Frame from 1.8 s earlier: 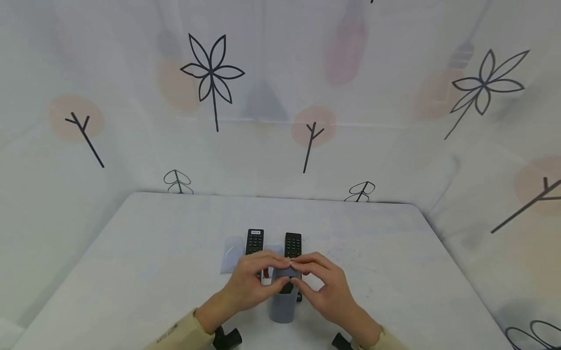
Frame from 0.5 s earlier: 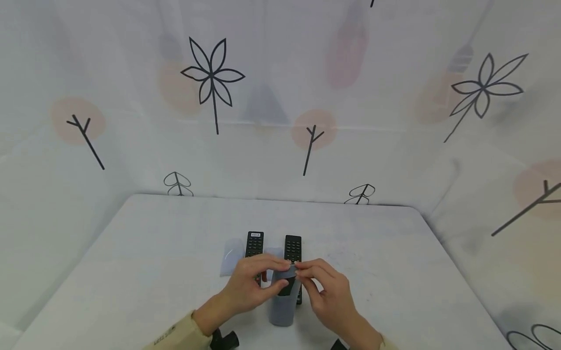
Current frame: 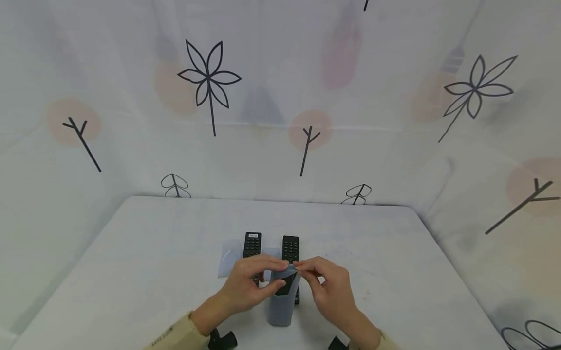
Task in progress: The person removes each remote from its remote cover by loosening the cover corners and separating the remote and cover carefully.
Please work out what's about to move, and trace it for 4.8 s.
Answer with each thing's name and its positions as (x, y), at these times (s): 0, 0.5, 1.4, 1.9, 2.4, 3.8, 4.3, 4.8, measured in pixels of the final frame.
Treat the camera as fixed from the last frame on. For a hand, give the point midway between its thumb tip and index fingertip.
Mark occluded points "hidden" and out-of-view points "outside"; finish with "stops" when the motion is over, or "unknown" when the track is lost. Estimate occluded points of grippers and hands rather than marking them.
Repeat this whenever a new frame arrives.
left hand: (293, 277) (296, 280) (296, 286) (294, 287) (296, 284) (286, 264) (289, 274) (285, 272)

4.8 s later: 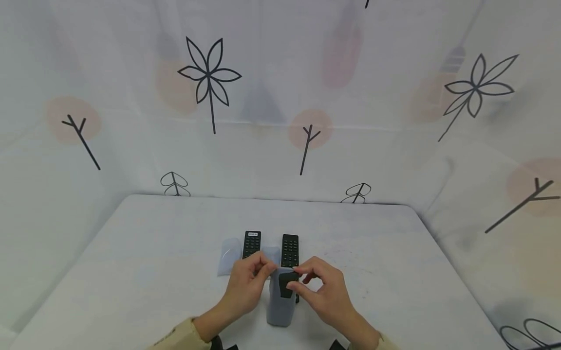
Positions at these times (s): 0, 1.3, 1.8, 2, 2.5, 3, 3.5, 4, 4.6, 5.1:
translucent bluish remote cover: (280, 302) (280, 304) (280, 308) (280, 309) (280, 310) (280, 313) stops
left hand: (284, 269) (288, 268) (280, 270) (279, 277) (281, 292) (278, 298) (276, 306) (275, 313) stops
right hand: (298, 279) (299, 276) (298, 281) (299, 285) (302, 291) (303, 300) (305, 307) (304, 310) (304, 310) (299, 304)

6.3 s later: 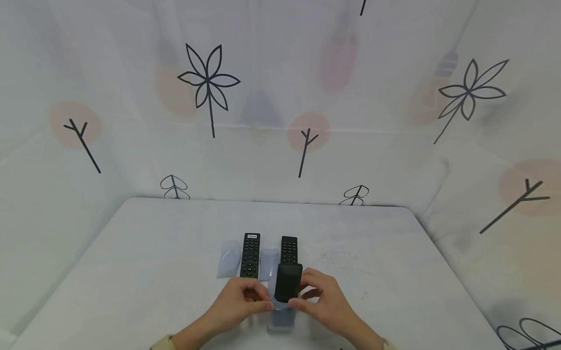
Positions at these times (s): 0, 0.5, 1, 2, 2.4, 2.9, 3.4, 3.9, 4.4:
black remote control: (285, 294) (287, 290) (287, 288) (287, 272) (288, 270) (290, 271) (288, 275) (290, 272) (293, 271)
translucent bluish remote cover: (280, 310) (277, 300) (277, 296) (271, 274) (267, 274) (268, 271) stops
left hand: (278, 306) (277, 288) (282, 281) (275, 270) (273, 267) (275, 270) (278, 274) (275, 269) (272, 267)
right hand: (295, 293) (296, 289) (297, 283) (307, 262) (308, 260) (312, 262) (309, 272) (310, 268) (315, 267)

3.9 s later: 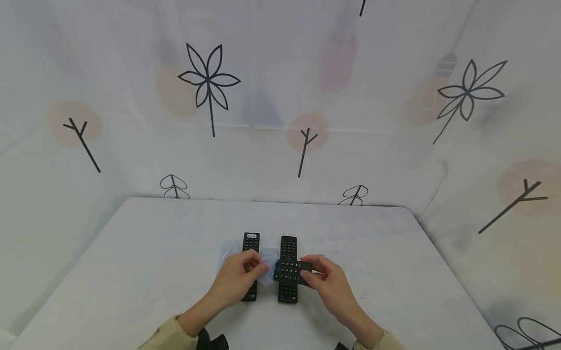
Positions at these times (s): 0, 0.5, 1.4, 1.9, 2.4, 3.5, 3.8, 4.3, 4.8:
black remote control: (289, 271) (293, 270) (301, 269) (301, 270) (301, 270) (302, 270) (302, 270) (302, 270) (308, 266)
translucent bluish remote cover: (267, 267) (268, 266) (262, 265) (261, 265) (259, 264) (253, 263) stops
left hand: (274, 269) (271, 266) (258, 262) (256, 262) (255, 261) (251, 261) stops
right hand: (309, 267) (314, 266) (325, 266) (326, 266) (326, 266) (327, 266) (328, 267) (328, 267) (336, 264)

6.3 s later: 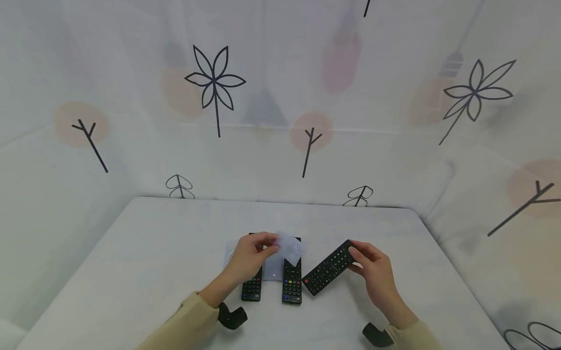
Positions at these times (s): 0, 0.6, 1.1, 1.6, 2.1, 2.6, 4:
translucent bluish remote cover: (288, 248) (305, 256) (310, 262) stops
left hand: (287, 245) (308, 250) (318, 252) stops
right hand: (358, 246) (356, 244) (355, 245) (352, 247) (352, 248) (347, 243) (345, 248)

